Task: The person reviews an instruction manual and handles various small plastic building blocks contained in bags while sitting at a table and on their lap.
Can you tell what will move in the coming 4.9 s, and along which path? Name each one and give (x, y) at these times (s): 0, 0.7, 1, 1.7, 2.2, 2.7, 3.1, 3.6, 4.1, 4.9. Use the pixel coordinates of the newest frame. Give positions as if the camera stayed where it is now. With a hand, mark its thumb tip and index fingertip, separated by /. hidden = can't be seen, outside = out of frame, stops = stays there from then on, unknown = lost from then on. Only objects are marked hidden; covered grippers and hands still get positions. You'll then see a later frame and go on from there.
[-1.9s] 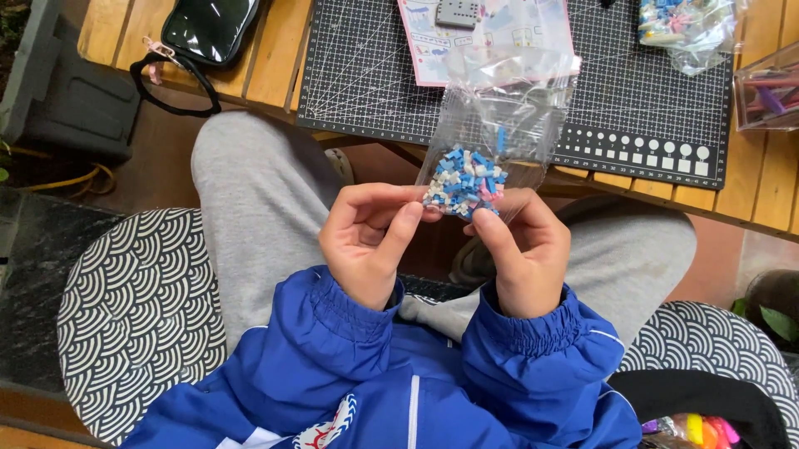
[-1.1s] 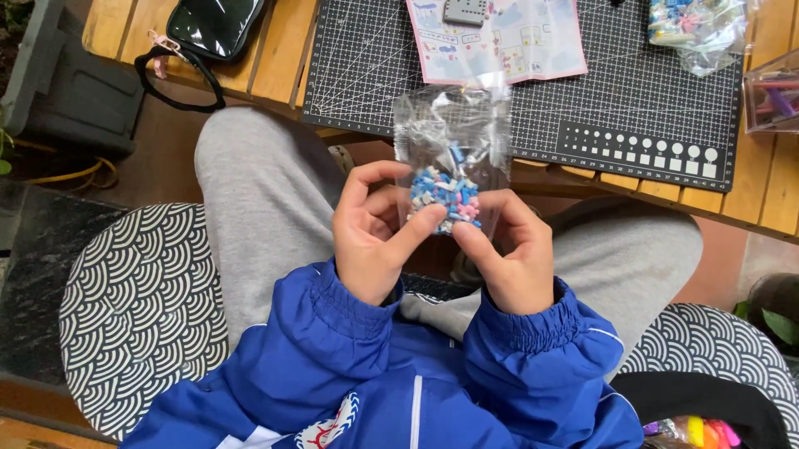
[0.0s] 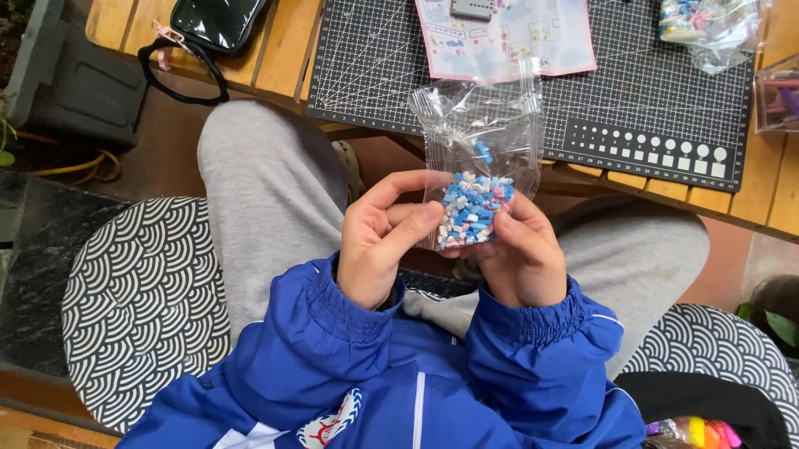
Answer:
small clear bag of tiny blue, white and pink blocks: (474, 203) (473, 188) (439, 123) (360, 20) (359, 40) stops
larger clear bag of blue, pink and cream blocks: (694, 21) (694, 21) (694, 21) (694, 21) (694, 21) outside outside (545, 154) (490, 186) (468, 191)
left hand: (435, 208)/(445, 177) (439, 193)/(446, 174) (399, 111)/(402, 94) (336, 19)/outside (342, 35)/outside (512, 151)/(521, 142) (587, 142)/(591, 111) (496, 170)/(499, 130) (435, 184)/(442, 145) (423, 177)/(427, 141)
right hand: (495, 213)/(477, 205) (492, 202)/(480, 188) (548, 158)/(554, 127) (734, 50)/outside (725, 52)/(782, 30) (706, 8)/(700, 14) (709, 59)/(686, 71) (595, 241)/(643, 211) (657, 196)/(623, 183) (582, 204)/(574, 202)

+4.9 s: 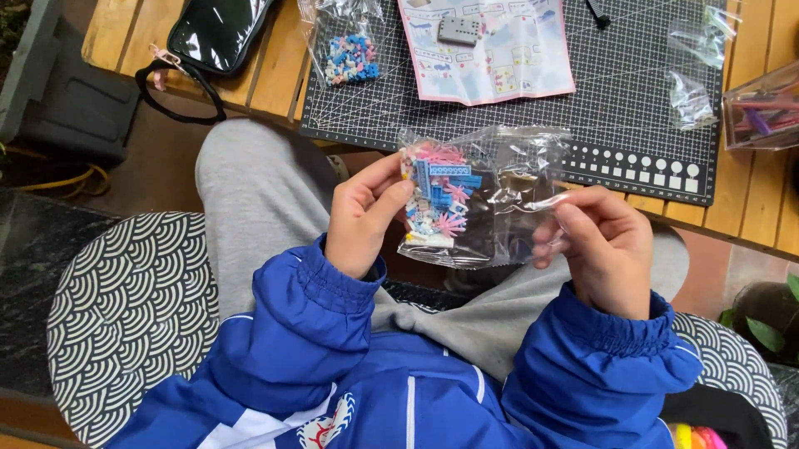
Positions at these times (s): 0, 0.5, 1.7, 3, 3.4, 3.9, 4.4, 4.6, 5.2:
larger clear bag of blue, pink and cream blocks: (454, 197) (456, 202) (475, 216) (459, 226) (464, 225) (458, 218) (456, 218) (452, 215) (451, 196)
left hand: (411, 183)/(415, 150) (435, 209)/(424, 159) (419, 186)/(433, 158) (437, 229)/(451, 181) (443, 233)/(444, 186) (444, 227)/(445, 183) (444, 225)/(438, 182) (441, 223)/(435, 182) (431, 203)/(425, 159)
right hand: (561, 208)/(554, 207) (575, 208)/(571, 205) (598, 212)/(638, 187) (473, 240)/(465, 225) (461, 244)/(468, 226) (456, 223)/(460, 210) (451, 214)/(464, 210) (447, 212)/(462, 212) (455, 196)/(460, 189)

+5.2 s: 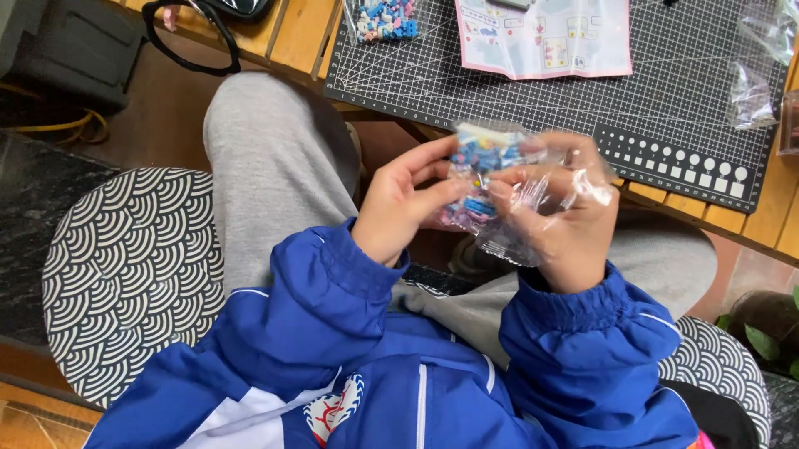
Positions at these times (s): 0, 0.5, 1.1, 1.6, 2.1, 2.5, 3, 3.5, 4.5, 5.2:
larger clear bag of blue, pink and cream blocks: (489, 181) (474, 162) (467, 151) (419, 118) (385, 91) (385, 88) (553, 86) (760, 68) stops
tiny blue block: hidden hidden (503, 160) (590, 87) (551, 45) (529, 22) (529, 22) (529, 22) (529, 22) hidden
left hand: (466, 187)/(461, 137) (452, 168)/(442, 119) (438, 157)/(426, 110) (407, 123)/(391, 82) (372, 90)/(352, 51) (372, 90)/(351, 47) (519, 117)/(497, 63) (508, 100)/(510, 52) (500, 3)/outside (495, 38)/outside
right hand: (498, 182)/(502, 174) (508, 166)/(510, 172) (526, 151)/(529, 145) (605, 80)/(585, 89) (546, 22)/(546, 16) outside (556, 128)/(581, 96) (736, 92)/(770, 90) (561, 24)/(567, 5) (528, 30)/(534, 19)

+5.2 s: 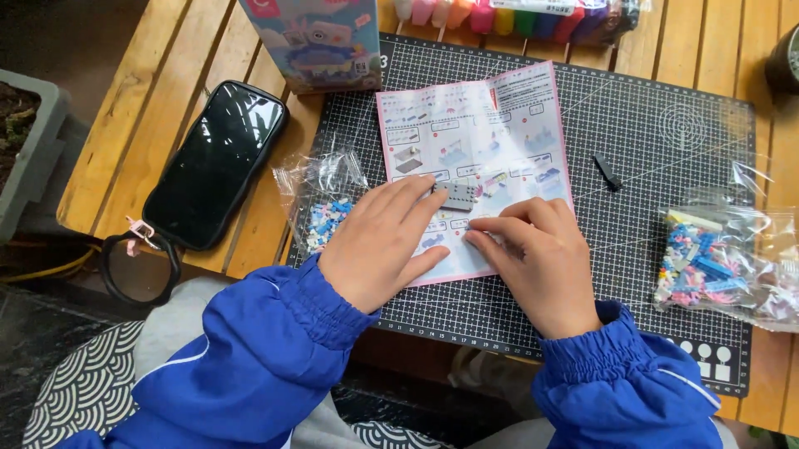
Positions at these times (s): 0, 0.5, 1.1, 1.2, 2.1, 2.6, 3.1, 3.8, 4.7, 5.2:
larger clear bag of blue, pink and cream blocks: (709, 259) (709, 259) (709, 259) (709, 259) (695, 247) (676, 235) (595, 241) (531, 236) (539, 251) (539, 257)
left hand: (442, 245)/(446, 192) (437, 249)/(440, 195) (434, 254)/(443, 205) (437, 254)/(445, 204) (499, 280)/(521, 262) (531, 309)/(543, 285) (572, 272)/(563, 221) (513, 244)/(510, 230) (496, 256)/(527, 214) (504, 258)/(518, 188)
right hand: (475, 233)/(478, 225) (491, 212)/(490, 199) (502, 177)/(499, 166) (505, 178)/(501, 165) outside (704, 263)/(778, 219) (671, 298)/(758, 234) (699, 259)/(661, 248) (576, 260)/(578, 243) (566, 260)/(561, 246)

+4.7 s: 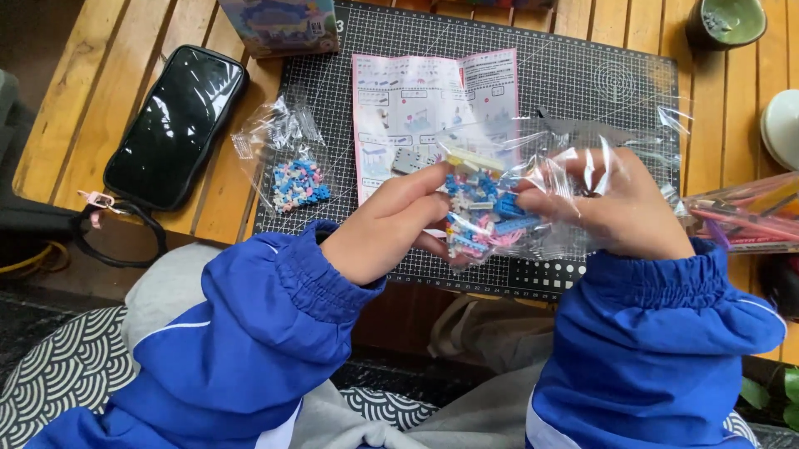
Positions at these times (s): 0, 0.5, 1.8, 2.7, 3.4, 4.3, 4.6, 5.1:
larger clear bag of blue, pink and cream blocks: (492, 207) (490, 211) (475, 204) (476, 200) (474, 198) (477, 194) (476, 186) (477, 182)
left hand: (445, 203)/(475, 166) (451, 200)/(463, 139) (449, 202)/(451, 135) (455, 200)/(453, 137) (444, 198)/(453, 136) (434, 187)/(449, 131) (432, 182)/(444, 130) (432, 182)/(440, 138)
right hand: (519, 204)/(521, 189) (510, 203)/(506, 194) (464, 209)/(472, 216) (462, 215)/(465, 194) (458, 205)/(470, 194) (478, 191)/(497, 176) (491, 190)/(521, 122) (507, 163)/(513, 163)

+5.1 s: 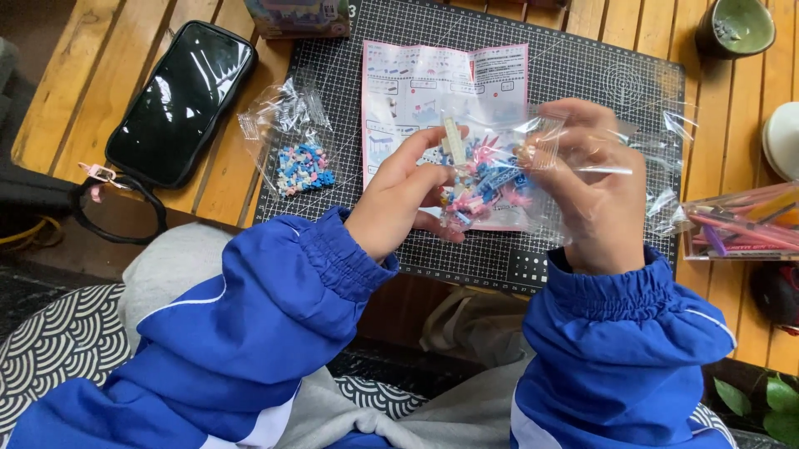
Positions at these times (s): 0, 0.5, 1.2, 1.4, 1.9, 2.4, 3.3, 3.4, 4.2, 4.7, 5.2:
larger clear bag of blue, pink and cream blocks: (492, 175) (457, 146) (379, 86) (378, 86) (368, 87) (328, 74) (333, 77) (336, 77) (288, 60) (257, 73) (253, 80)
tiny white block: (524, 152) (610, 127) (475, 162) (461, 167) (461, 167) (447, 175) (466, 174) stops
left hand: (446, 172)/(455, 129) (412, 152)/(426, 112) (346, 105)/(369, 76) (347, 104)/(371, 78) (343, 107)/(362, 75) (300, 96)/(319, 70) (309, 103)/(324, 75) (311, 101)/(327, 79) (276, 85)/(285, 65) (259, 66)/(268, 59) (259, 80)/(259, 62)
right hand: (524, 156)/(530, 157) (613, 134)/(619, 132) (473, 168)/(481, 164) (480, 159)/(475, 154) (474, 177)/(477, 168) (455, 183)/(455, 176) (497, 162)/(492, 152) (499, 163)/(497, 153) (487, 180)/(494, 136) (482, 190)/(494, 158) (480, 199)/(495, 163)

